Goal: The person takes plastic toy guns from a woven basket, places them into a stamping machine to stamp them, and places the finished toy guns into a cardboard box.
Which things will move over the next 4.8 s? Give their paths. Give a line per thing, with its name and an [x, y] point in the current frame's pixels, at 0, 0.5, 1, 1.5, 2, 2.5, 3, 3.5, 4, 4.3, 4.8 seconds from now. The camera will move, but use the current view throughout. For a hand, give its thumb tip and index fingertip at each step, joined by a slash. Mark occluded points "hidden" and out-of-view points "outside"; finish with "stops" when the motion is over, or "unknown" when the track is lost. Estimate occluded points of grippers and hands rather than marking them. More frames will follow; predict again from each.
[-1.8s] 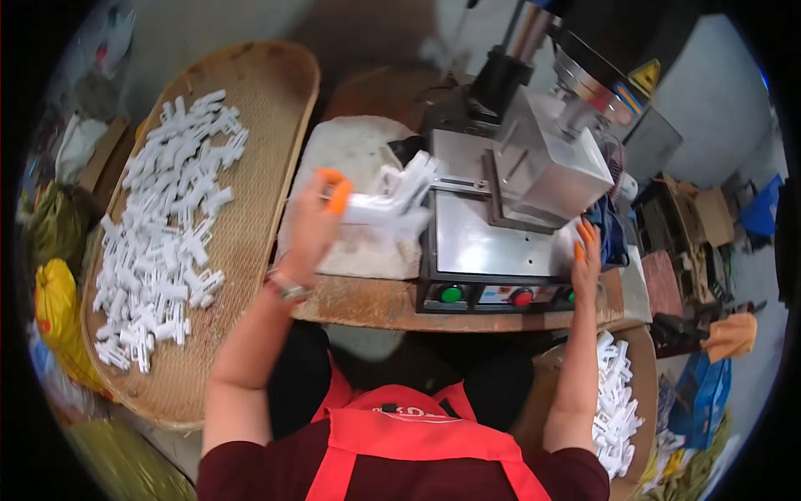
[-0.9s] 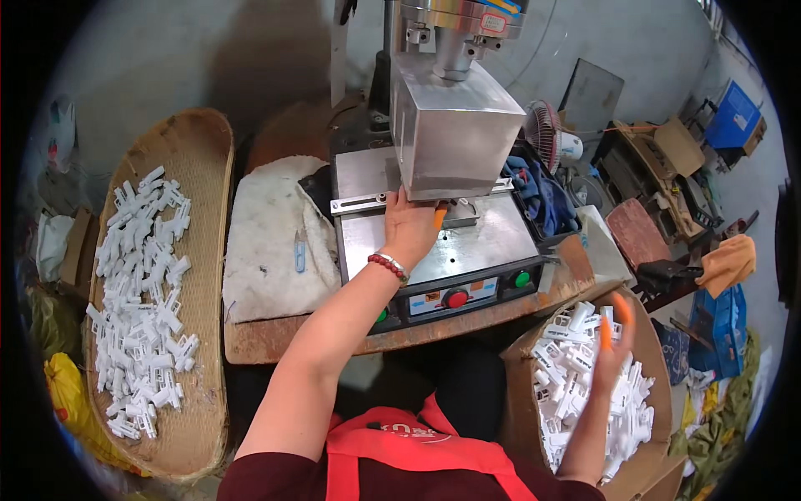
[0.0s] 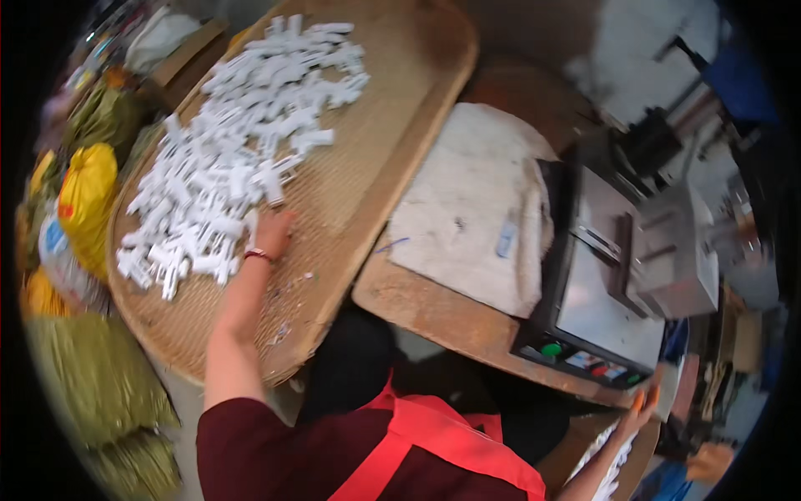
white plastic toy gun: [639, 279] [642, 292] [691, 446] hidden hidden hidden hidden hidden hidden hidden hidden
white plastic toy gun: [267, 207] [608, 283] [646, 266] [640, 274] [645, 281] [649, 288] [652, 295] hidden hidden hidden hidden
white plastic toy gun: hidden hidden hidden hidden [274, 182] [557, 178] [600, 303] [632, 279] [634, 286] stops
left hand: [294, 229]/[298, 212] [610, 233]/[583, 201] [605, 290]/[617, 275] [552, 349]/[594, 317] [285, 196]/[263, 184] [495, 210]/[517, 186] [562, 313]/[588, 285] [632, 272]/[635, 261] [542, 348]/[575, 321] [502, 345]/[525, 316] [159, 335]/[135, 330]
right hand: [643, 395]/[657, 388] [639, 296]/[649, 287] [677, 441]/[689, 438] [625, 374]/[648, 361] [643, 388]/[654, 386] [656, 331]/[664, 319] [659, 285]/[666, 281] [639, 460]/[648, 456] [622, 380]/[643, 365] [637, 387]/[652, 376] [501, 150]/[494, 145]

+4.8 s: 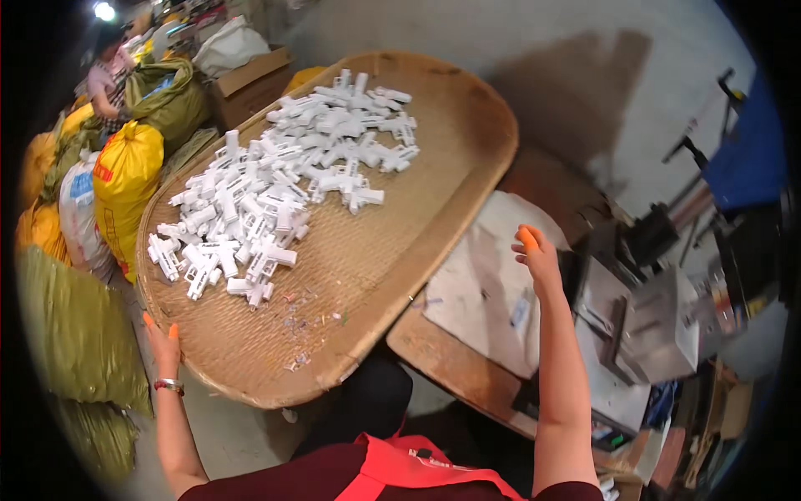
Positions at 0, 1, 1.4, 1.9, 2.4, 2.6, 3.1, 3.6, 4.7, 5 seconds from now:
woven basket: [325, 223] [320, 191] [298, 218] [407, 249] stops
white plastic toy gun: [624, 352] [624, 352] [624, 352] [624, 352] [624, 352] [624, 352] [646, 372] hidden hidden hidden
white plastic toy gun: hidden hidden hidden [270, 253] [432, 295] [577, 390] [601, 367] [624, 351] stops
left hand: [170, 325]/[146, 310] [182, 343]/[170, 340] [178, 333]/[162, 326] [269, 277]/[259, 244] [397, 305]/[406, 274] [564, 360]/[562, 349] [564, 376]/[590, 350] [618, 352]/[623, 339] [555, 364]/[567, 352] [562, 373]/[571, 361]
right hand: [526, 232]/[521, 227] [533, 178]/[535, 171] [489, 180]/[496, 188] [512, 290]/[505, 288] [609, 444]/[613, 434] [632, 383]/[641, 374] [648, 377]/[655, 375] outside outside outside

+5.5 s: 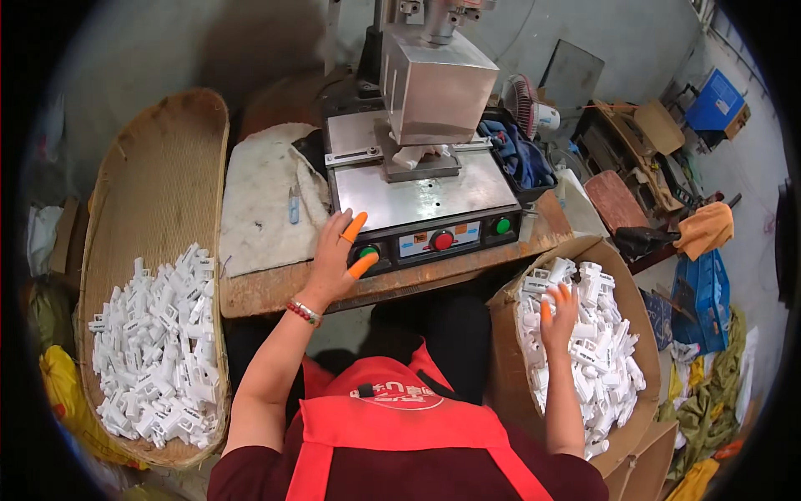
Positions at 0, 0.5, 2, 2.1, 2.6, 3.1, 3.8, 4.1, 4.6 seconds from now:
white plastic toy gun: hidden hidden [313, 197] [342, 177] [415, 159] [415, 160] [415, 162] [415, 163] hidden
white plastic toy gun: hidden hidden hidden hidden hidden hidden [351, 196] [361, 189] [416, 158]
left hand: [370, 254]/[360, 217] [368, 259]/[365, 220] [302, 234]/[294, 199] [332, 212]/[328, 176] [412, 164]/[412, 155] [299, 250]/[299, 221] [320, 227]/[328, 200] [346, 226]/[350, 194] [412, 168]/[412, 161]
right hand: [539, 304]/[549, 288] [510, 228]/[526, 210] [439, 157]/[441, 145] [444, 152]/[449, 140] [564, 247]/[575, 226] [528, 228]/[536, 211] [483, 172]/[481, 157] [444, 149]/[448, 138] [563, 243]/[577, 224]

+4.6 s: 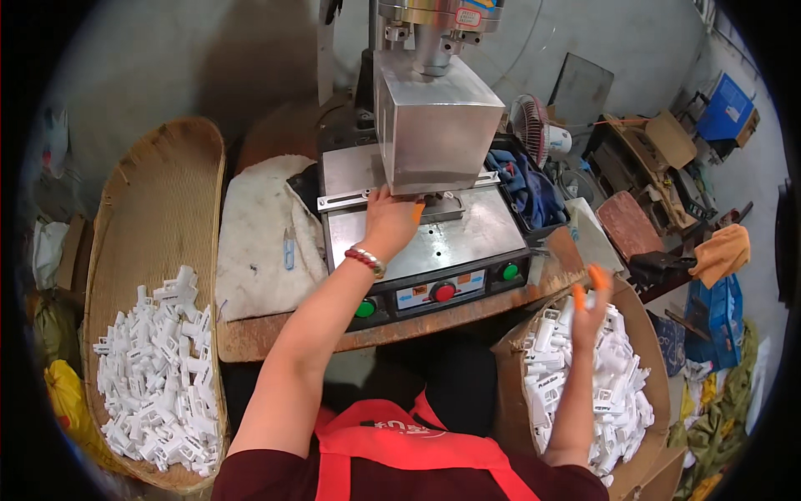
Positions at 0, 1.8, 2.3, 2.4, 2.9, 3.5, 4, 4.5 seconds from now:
white plastic toy gun: [419, 198] [473, 205] hidden hidden hidden hidden hidden hidden
white plastic toy gun: hidden [364, 241] [406, 200] [421, 200] [398, 191] [406, 198] [413, 205] [589, 269]
white plastic toy gun: hidden hidden hidden hidden hidden [190, 319] [351, 232] [366, 223]
left hand: [415, 210]/[415, 202] [342, 240]/[357, 226] [400, 221]/[403, 203] [412, 209]/[415, 202] [380, 302]/[384, 263] [216, 311]/[205, 304] [348, 223]/[329, 199] [365, 255]/[365, 231]
right hand: [576, 288]/[591, 268] [501, 199]/[509, 187] [525, 267]/[539, 251] [519, 263]/[533, 247] [525, 265]/[538, 249] [542, 259]/[553, 243] [445, 202]/[449, 188] [611, 281]/[616, 277]

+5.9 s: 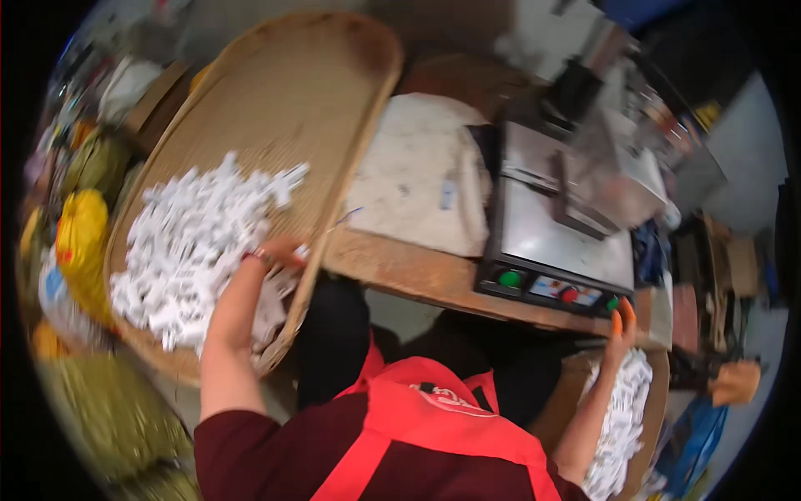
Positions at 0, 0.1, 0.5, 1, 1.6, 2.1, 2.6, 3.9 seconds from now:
white plastic toy gun: hidden hidden [569, 210] [630, 254] hidden hidden hidden hidden
white plastic toy gun: [283, 269] [288, 262] [523, 222] [554, 216] [578, 211] hidden hidden hidden
white plastic toy gun: hidden hidden hidden hidden hidden hidden [302, 161] [581, 210]
left hand: [305, 266]/[303, 250] [303, 259]/[297, 244] [534, 182]/[521, 174] [525, 239]/[542, 213] [528, 261]/[545, 228] [327, 217]/[330, 215] [288, 175]/[282, 168] [525, 269]/[543, 234]
right hand: [616, 315]/[624, 300] [615, 305]/[624, 292] [596, 225]/[604, 215] [644, 279]/[652, 279] [611, 324]/[630, 310] [632, 325]/[640, 314] [618, 293]/[628, 278] [610, 312]/[627, 301]

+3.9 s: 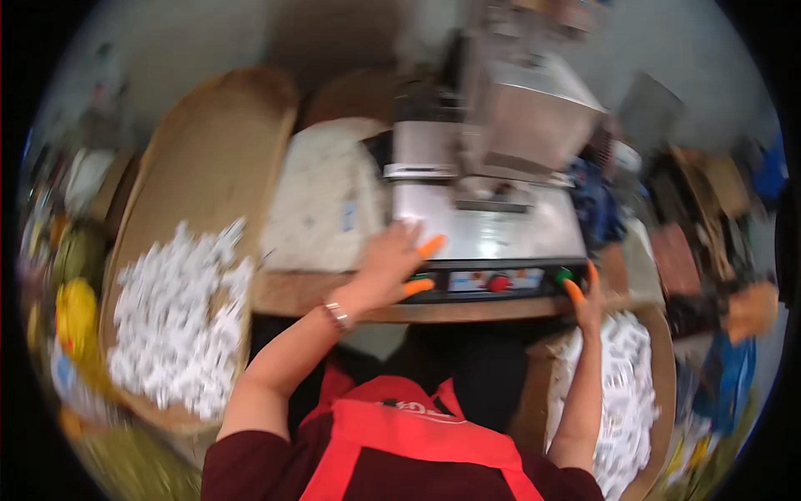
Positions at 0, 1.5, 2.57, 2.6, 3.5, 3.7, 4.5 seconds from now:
white plastic toy gun: [486, 188] [528, 194] hidden hidden hidden hidden hidden
white plastic toy gun: hidden [450, 219] [473, 181] [473, 182] [489, 192] [493, 192] hidden
white plastic toy gun: hidden hidden hidden hidden [429, 211] [428, 222] [488, 190]
left hand: [439, 268]/[447, 226] [403, 236]/[409, 205] [421, 277]/[430, 236] [405, 272]/[411, 236] [407, 189]/[413, 159] [402, 214]/[392, 180] [467, 235]/[471, 198]
right hand: [571, 284]/[590, 266] [539, 182]/[550, 178] [581, 276]/[596, 261] [585, 278]/[598, 262] [528, 200]/[532, 188] [521, 187]/[528, 177] [569, 288]/[589, 267]

